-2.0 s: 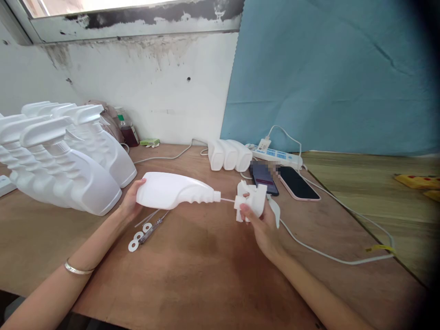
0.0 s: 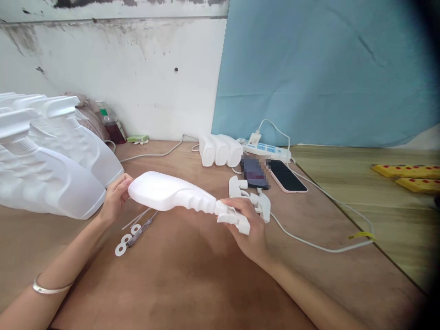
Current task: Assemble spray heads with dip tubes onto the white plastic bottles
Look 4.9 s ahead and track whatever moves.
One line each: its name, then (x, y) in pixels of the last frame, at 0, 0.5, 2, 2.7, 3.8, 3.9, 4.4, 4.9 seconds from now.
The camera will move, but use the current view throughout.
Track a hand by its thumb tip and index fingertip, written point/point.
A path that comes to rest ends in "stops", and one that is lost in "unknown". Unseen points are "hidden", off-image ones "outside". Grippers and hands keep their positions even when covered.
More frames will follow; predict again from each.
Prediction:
white plastic bottle: (170, 192) (167, 195) (177, 171) (124, 169) (116, 163) (117, 162) (117, 163) (114, 162)
white trigger spray head: (232, 218) (230, 226) (182, 158) (102, 115) (88, 110) stops
white trigger spray head: (236, 187) (236, 187) (236, 187) (236, 187) (236, 187) (227, 194) (215, 201) (211, 210)
left hand: (132, 180)/(132, 188) (139, 184)/(147, 175) (178, 172)/(176, 156) (123, 130)/(115, 125) (108, 126)/(80, 97) (107, 126)/(79, 97) (106, 127)/(80, 96) (103, 125)/(73, 94)
right hand: (224, 217)/(223, 204) (217, 227)/(219, 213) (225, 218)/(209, 217) (214, 219)/(205, 225) (220, 213)/(216, 203) (224, 207)/(228, 193) (213, 217)/(207, 209) (214, 213)/(216, 199)

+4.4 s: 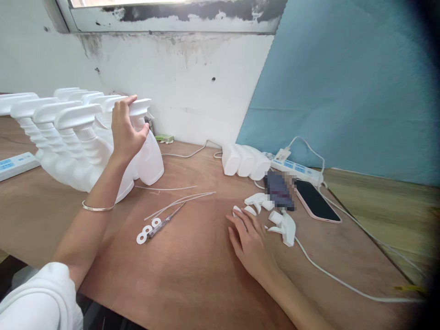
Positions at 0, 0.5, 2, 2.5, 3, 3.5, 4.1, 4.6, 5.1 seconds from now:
white trigger spray head: (242, 212) (236, 220) (223, 244) (222, 239) (219, 248) stops
white ring gasket: (156, 222) (156, 222) hidden (216, 234) (215, 244) stops
left hand: (150, 125)/(137, 97) (147, 123)/(132, 95) (218, 236)/(224, 237) (209, 241)/(223, 230) (209, 248)/(215, 245) (208, 249)/(217, 249) (207, 249)/(214, 249) (208, 249)/(214, 246) (206, 244)/(215, 240)
right hand: (233, 227)/(228, 218) (235, 224)/(238, 210) (217, 249)/(216, 232) (219, 248)/(217, 228) (217, 262)/(215, 247) (216, 254)/(213, 248) (219, 250)/(213, 252) (218, 252)/(215, 251) (214, 256)/(218, 239)

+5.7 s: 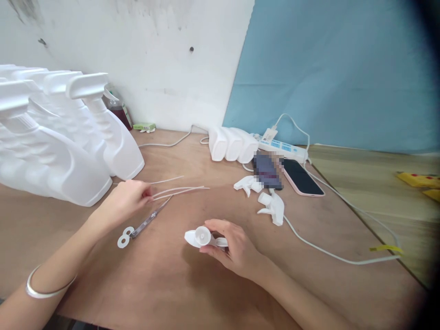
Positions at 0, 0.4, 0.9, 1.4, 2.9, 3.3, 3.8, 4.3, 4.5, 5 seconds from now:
white trigger spray head: (203, 238) (205, 238) (206, 238) (207, 240) (210, 241) (223, 216) (226, 216) (229, 216) (245, 218) (269, 236)
white plastic bottle: (218, 144) (218, 144) (218, 144) (218, 144) (218, 144) (218, 144) (220, 142) (179, 142) (156, 156) (149, 167)
thin white dip tube: (164, 175) (162, 160) (165, 172) (161, 174) (151, 192) (201, 146) (194, 147) (200, 148) (224, 140) (237, 166)
right hand: (205, 250)/(206, 227) (203, 250)/(206, 227) (203, 251)/(205, 228) (204, 251)/(205, 227) (201, 253)/(201, 233) (219, 224)/(227, 208) (226, 222)/(226, 207) (231, 220)/(233, 203) (251, 215)/(249, 204) (274, 230)/(273, 218)

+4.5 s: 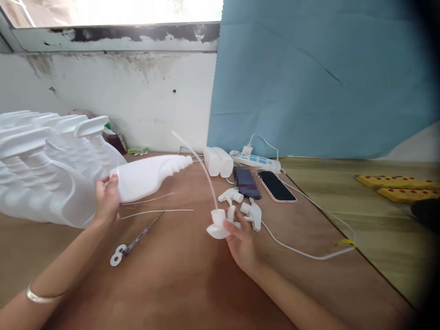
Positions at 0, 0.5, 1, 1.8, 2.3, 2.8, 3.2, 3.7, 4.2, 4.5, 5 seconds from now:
white trigger spray head: (222, 225) (238, 237) (242, 236) (220, 223) (219, 226) (223, 218) (225, 216) (223, 224) (224, 220) (220, 231) (226, 224)
white plastic bottle: (148, 177) (140, 186) (136, 190) (152, 203) (162, 213) (168, 206) (168, 209) (169, 207) (167, 210) stops
thin white dip tube: (200, 161) (215, 181) (215, 184) hidden hidden hidden hidden hidden hidden hidden hidden
left hand: (116, 176)/(113, 176) (110, 190)/(111, 192) (107, 189)/(110, 189) unknown
right hand: (225, 221)/(226, 212) (245, 232)/(246, 223) (249, 229)/(249, 221) (218, 225)/(223, 206) (218, 230)/(221, 220) (221, 212)/(225, 207) (214, 222)/(222, 207) (211, 228)/(215, 217) (211, 228)/(213, 215) (214, 229)/(212, 224) (213, 227)/(214, 221)

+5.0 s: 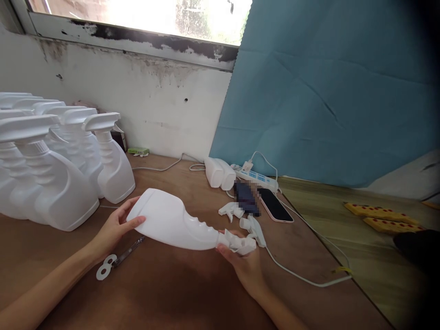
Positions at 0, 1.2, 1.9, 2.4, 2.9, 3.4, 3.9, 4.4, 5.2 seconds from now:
white trigger spray head: (238, 243) (226, 263) (208, 231) (61, 153) (53, 152) (65, 139) (57, 135) stops
white plastic bottle: (172, 221) (131, 241) (126, 236) (79, 221) (85, 215) (89, 197) (83, 191) stops
white trigger spray head: (254, 228) (254, 228) (254, 228) (254, 228) (254, 228) (254, 228) (254, 228) (244, 224) (186, 270)
thin white dip tube: (155, 219) (155, 219) (155, 219) (155, 219) (137, 213) (170, 231) (194, 238) (207, 234) (207, 234)
thin white dip tube: (152, 209) (152, 209) (152, 209) (152, 209) (132, 207) (167, 214) (187, 222) (193, 222) (193, 222)
clear-handled screwdriver: (129, 251) (129, 251) (129, 251) (129, 251) (129, 251) (128, 250) (133, 239) stops
left hand: (146, 215)/(146, 198) (192, 249)/(212, 229) (180, 231)/(191, 215) (100, 176)/(94, 166) (94, 199)/(61, 173) (94, 188)/(64, 165) (92, 192)/(55, 157) (142, 239)/(151, 236) (101, 274)/(101, 279)
right hand: (218, 243)/(218, 236) (223, 238)/(201, 248) (228, 238)/(200, 249) (193, 252)/(187, 245) (163, 213)/(153, 206) (201, 223)/(189, 222) (222, 237)/(210, 228) (244, 230)/(242, 216) (192, 279)/(182, 263)

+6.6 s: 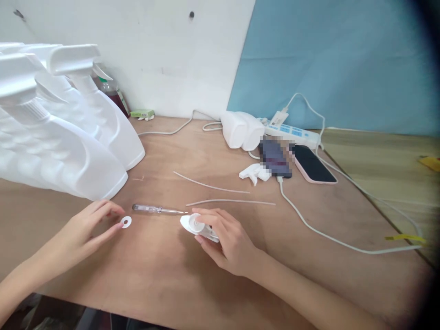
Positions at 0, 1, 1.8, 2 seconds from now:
white ring gasket: (126, 222) (179, 266) stops
left hand: (122, 225)/(126, 215) (199, 246)/(204, 233) (193, 243)/(199, 234) (195, 243)/(198, 234)

